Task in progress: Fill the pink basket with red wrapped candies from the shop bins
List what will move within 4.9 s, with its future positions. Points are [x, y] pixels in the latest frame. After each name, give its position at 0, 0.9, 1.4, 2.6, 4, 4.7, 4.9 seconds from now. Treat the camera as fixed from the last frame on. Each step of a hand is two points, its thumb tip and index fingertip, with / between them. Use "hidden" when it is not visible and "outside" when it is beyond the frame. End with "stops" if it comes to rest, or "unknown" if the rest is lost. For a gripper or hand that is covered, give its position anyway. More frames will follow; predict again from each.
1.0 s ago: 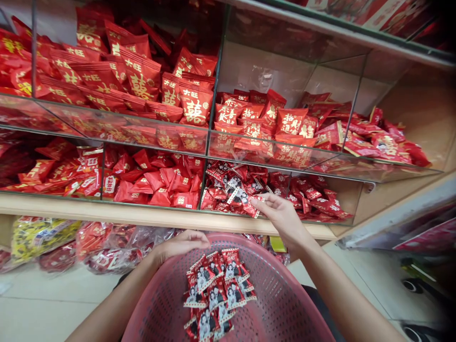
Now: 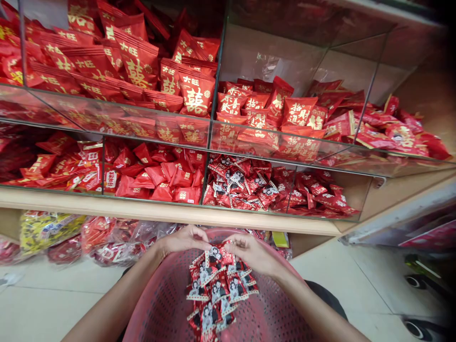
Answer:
red candy packet with couple picture: [222, 255] [220, 250] [232, 252] [225, 247] [213, 245] [219, 242] [218, 242]
left hand: [211, 249]/[209, 252] [210, 242]/[209, 246] [212, 236]/[215, 242] [213, 234]/[216, 241] [211, 245]/[202, 253] [210, 248]/[209, 255] [210, 252]/[207, 256]
right hand: [225, 246]/[227, 253] [230, 238]/[230, 248] [239, 240]/[239, 248] [232, 232]/[230, 234] [218, 253]/[215, 235] [231, 243]/[232, 257] [229, 241]/[230, 256]

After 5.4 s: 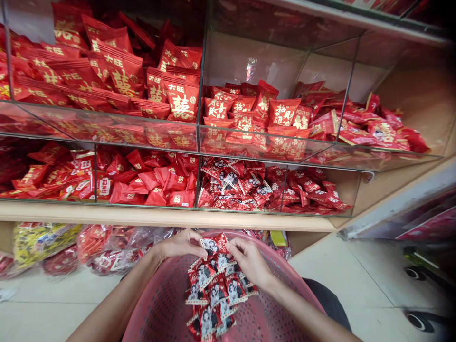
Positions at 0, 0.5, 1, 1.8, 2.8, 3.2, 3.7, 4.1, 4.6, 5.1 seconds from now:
pink perforated plastic basket: [225, 300] [226, 301] [225, 301] [224, 305] [223, 309] [227, 309] [227, 301] [228, 298] stops
red candy packet with couple picture: [215, 247] [216, 254] [215, 253] [243, 248] [262, 321] [257, 312] [263, 323] stops
red candy packet with couple picture: hidden hidden hidden hidden hidden hidden hidden hidden [248, 190] [210, 252]
left hand: [208, 255]/[208, 256] [208, 253]/[202, 259] [208, 252]/[200, 259] [208, 248]/[212, 248] [209, 247]/[214, 246] [209, 246]/[213, 246] [209, 247]/[213, 246] [208, 248]/[212, 246] [208, 243]/[212, 249] [206, 232]/[207, 252]
right hand: [228, 243]/[229, 258] [222, 236]/[222, 247] [222, 236]/[220, 241] [250, 231]/[249, 238] [265, 302]/[265, 305] outside [250, 259]/[249, 262] [230, 185]/[231, 172] [254, 185]/[247, 172] [230, 271]/[214, 255]

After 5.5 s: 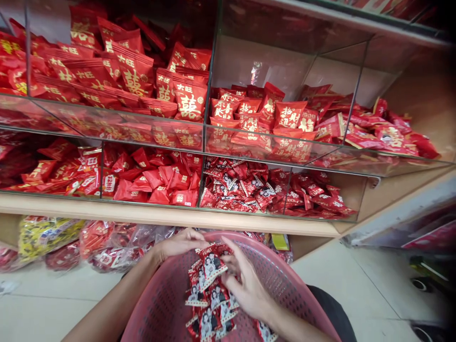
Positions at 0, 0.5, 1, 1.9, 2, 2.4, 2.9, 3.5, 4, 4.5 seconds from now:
pink perforated plastic basket: [228, 302] [222, 310] [224, 312] [225, 306] [225, 305] [226, 304] [226, 302] [225, 303] [226, 306] [228, 307]
red candy packet with couple picture: [212, 266] [227, 267] [264, 338] [249, 338] [243, 336] stops
red candy packet with couple picture: hidden hidden hidden hidden hidden hidden [208, 199] [223, 203] [205, 274] [203, 265]
left hand: [209, 246]/[205, 256] [210, 239]/[212, 248] [211, 240]/[214, 247] [209, 241]/[212, 247] [209, 241]/[212, 247] [208, 241]/[210, 248] [206, 242]/[210, 248] [205, 237]/[210, 247] [206, 244]/[207, 252] [207, 251]/[205, 255]
right hand: [224, 272]/[223, 239] [227, 266]/[232, 244] [259, 333]/[260, 312] [252, 313]/[258, 312] [250, 290]/[260, 298] [216, 200]/[211, 192] [205, 196]/[204, 196] [236, 219]/[230, 214] [220, 285]/[210, 283] [213, 278]/[219, 281]

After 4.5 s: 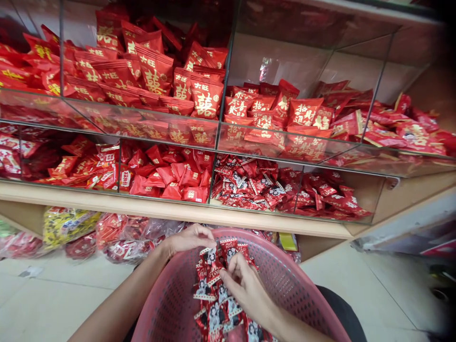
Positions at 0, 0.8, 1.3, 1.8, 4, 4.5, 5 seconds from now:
red candy packet with couple picture: [213, 259] [217, 261] [218, 258] [223, 253] [232, 254] stops
left hand: [217, 246]/[215, 250] [216, 246]/[216, 250] [217, 243]/[216, 247] [217, 238]/[213, 243] [218, 237]/[222, 242] stops
right hand: [223, 271]/[229, 275] [226, 263]/[230, 282] [230, 258]/[235, 279] [223, 262]/[226, 277] unknown

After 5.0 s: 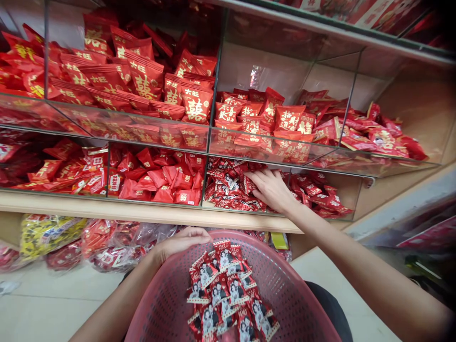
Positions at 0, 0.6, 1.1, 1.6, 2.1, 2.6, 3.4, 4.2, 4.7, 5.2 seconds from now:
red candy packet with couple picture: [249, 185] [217, 250] [212, 254] [219, 256] [219, 256] [216, 257] [255, 274] [265, 294] [267, 293] [270, 295]
right hand: [255, 187]/[245, 174] [219, 259]/[216, 227] [213, 263]/[209, 230] [226, 245]/[228, 258] [232, 253]/[234, 264] [227, 253]/[227, 264] [255, 266]/[265, 279] [266, 287]/[263, 288] [270, 301]/[270, 279] [268, 278]/[272, 267]

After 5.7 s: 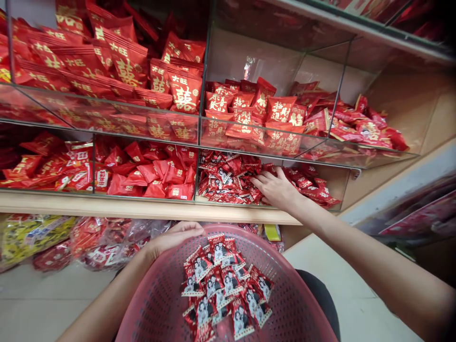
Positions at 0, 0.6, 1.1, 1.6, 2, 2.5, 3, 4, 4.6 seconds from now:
red candy packet with couple picture: hidden [259, 193] [226, 239] [211, 240] [215, 244] [215, 244] [216, 246] [212, 259] [254, 284]
left hand: [204, 231]/[206, 237] [205, 231]/[207, 237] [204, 229]/[207, 240] [203, 245]/[205, 247] [203, 244]/[203, 249] [204, 246]/[202, 250] [204, 246]/[200, 251] [203, 243]/[200, 245] [206, 235]/[209, 238]
right hand: [262, 188]/[253, 181] [262, 193]/[256, 185] [230, 246]/[223, 221] [214, 248]/[210, 224] [223, 246]/[223, 253] [222, 249]/[229, 252] [223, 253]/[232, 261] [221, 255]/[222, 276] [263, 276]/[261, 302]

